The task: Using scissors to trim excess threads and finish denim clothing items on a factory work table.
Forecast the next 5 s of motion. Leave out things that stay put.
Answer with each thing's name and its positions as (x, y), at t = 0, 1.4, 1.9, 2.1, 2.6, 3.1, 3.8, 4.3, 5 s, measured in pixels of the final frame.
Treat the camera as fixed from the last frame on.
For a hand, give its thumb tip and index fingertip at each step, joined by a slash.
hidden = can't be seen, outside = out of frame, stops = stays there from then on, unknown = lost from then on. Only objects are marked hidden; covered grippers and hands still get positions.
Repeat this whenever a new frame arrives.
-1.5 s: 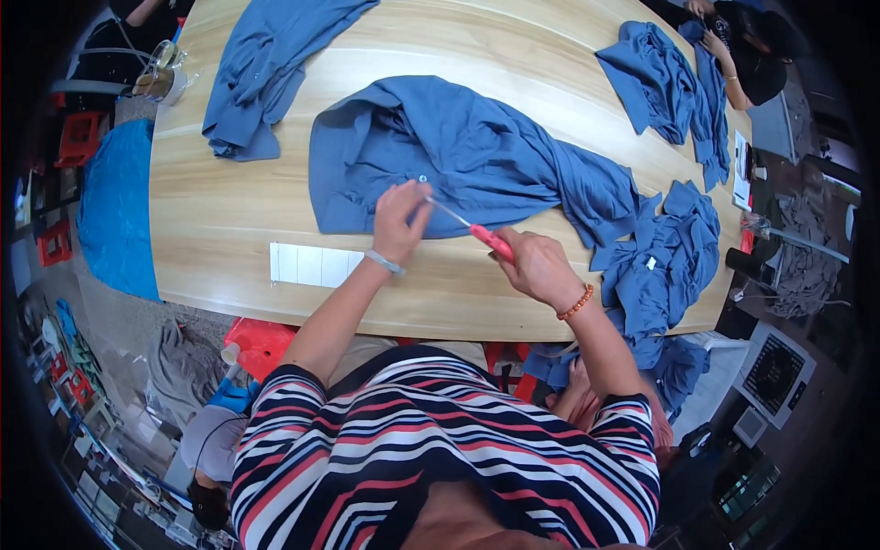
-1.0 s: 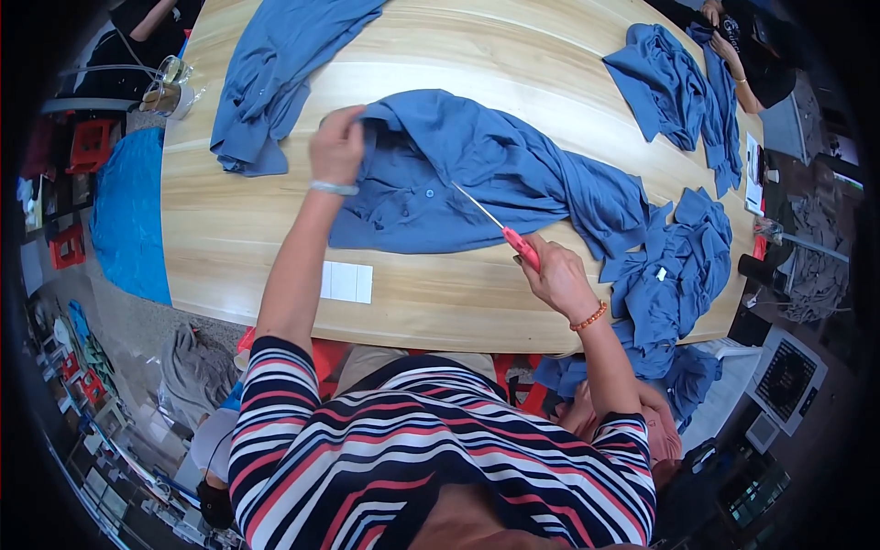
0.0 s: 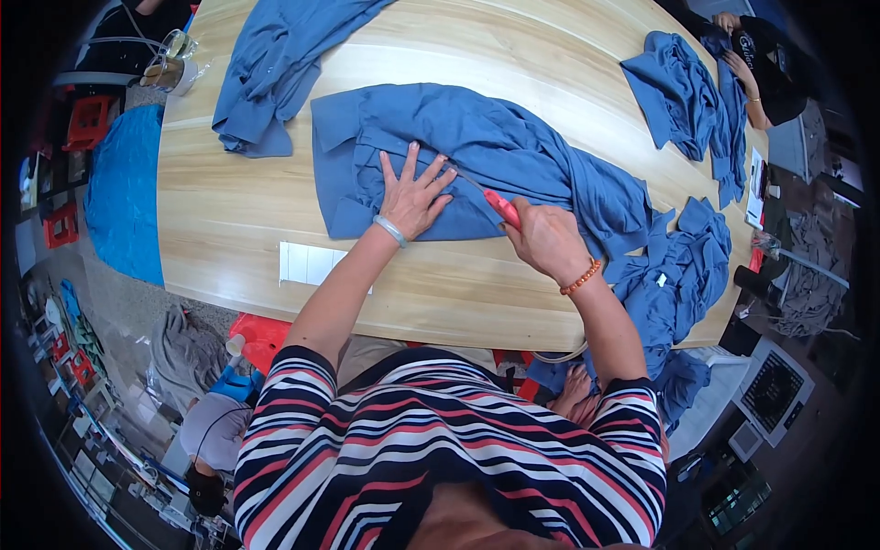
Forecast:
red-handled tool with metal tip: (495, 201) (505, 221) (510, 228) (507, 254) (549, 197) (574, 24) (655, 131) (588, 174) (504, 268)
blue garment: (481, 158) (485, 159) (482, 169) (478, 160) (481, 135) outside (288, 26) stops
blue garment: (671, 96) (671, 96) (671, 96) (671, 96) (671, 96) (671, 96) (685, 105) (638, 135) (485, 202)
blue garment: (679, 58) (679, 58) (679, 58) (679, 58) (679, 58) (679, 58) (679, 58) (605, 70) (439, 108)
left hand: (447, 199)/(454, 173) (433, 185)/(443, 162) (409, 217)/(420, 146) (369, 158)/(376, 109) (437, 74)/(458, 61) (208, 14)/(208, 1) (570, 119)/(599, 98) (522, 164)/(539, 153) (387, 230)/(386, 215)
right hand: (507, 225)/(522, 215) (515, 247)/(527, 235) (521, 251)/(536, 245) (512, 274)/(524, 265) (545, 212)/(558, 199) (579, 55)/(585, 27) (646, 135)/(644, 138) (581, 188)/(581, 186) (505, 287)/(510, 269)

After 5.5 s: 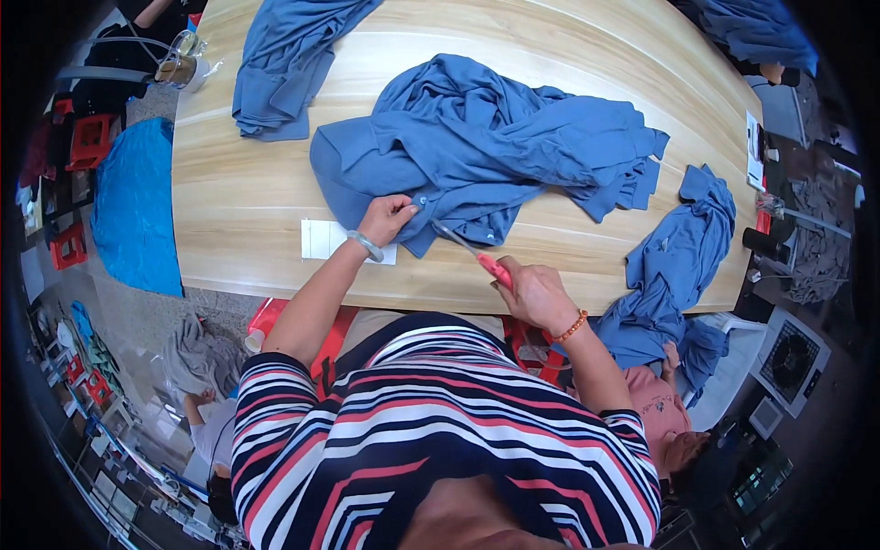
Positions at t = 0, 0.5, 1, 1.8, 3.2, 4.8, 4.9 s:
red-handled tool with metal tip: (490, 265) (502, 256) (494, 228) (494, 228) (458, 226) (612, 150) (611, 152)
blue garment: (481, 158) (482, 157) (482, 154) (480, 154) (517, 135) (285, 54) (285, 54)
blue garment: (451, 88) (451, 88) (451, 88) (451, 88) (451, 88) (463, 138) (466, 137)
left hand: (415, 209)/(414, 212) (434, 200)/(428, 187) (422, 162)/(422, 170) (406, 154)/(408, 158) (331, 114)/(317, 99) (349, 211)/(351, 193) (363, 214)/(361, 191)
right hand: (500, 284)/(503, 269) (502, 277)/(502, 254) (501, 251)/(514, 239) (503, 246)/(509, 233) (467, 245)/(473, 232) (612, 165)/(616, 148) (611, 169)/(616, 151)

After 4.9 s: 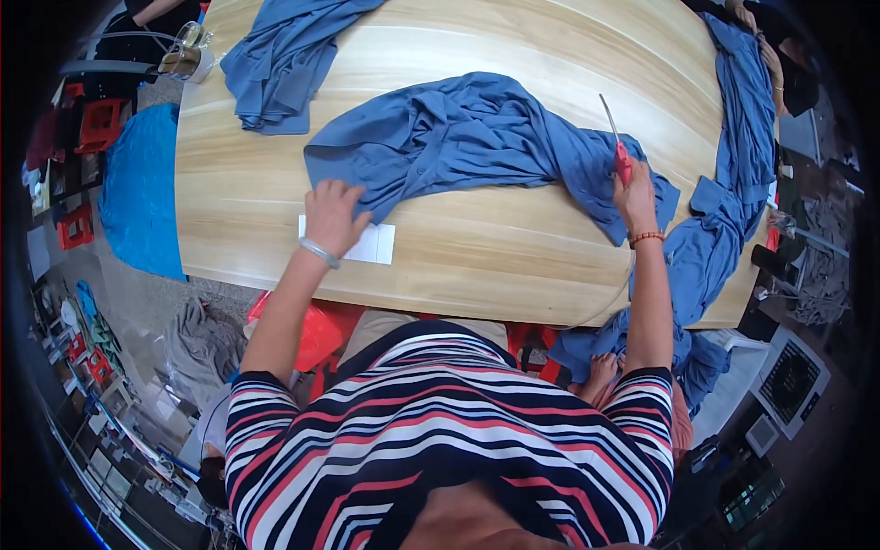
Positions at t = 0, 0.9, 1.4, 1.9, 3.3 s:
red-handled tool with metal tip: (622, 158) (486, 257) (516, 232) (493, 222) (512, 250)
left hand: (361, 210)/(360, 187) (417, 179)/(411, 175) (424, 142)/(415, 143) (412, 155)/(412, 157) (356, 145)/(336, 129)
right hand: (620, 176)/(626, 158) (491, 272)/(498, 254) (516, 249)/(521, 228) (497, 243)/(506, 229) (513, 267)/(521, 253)

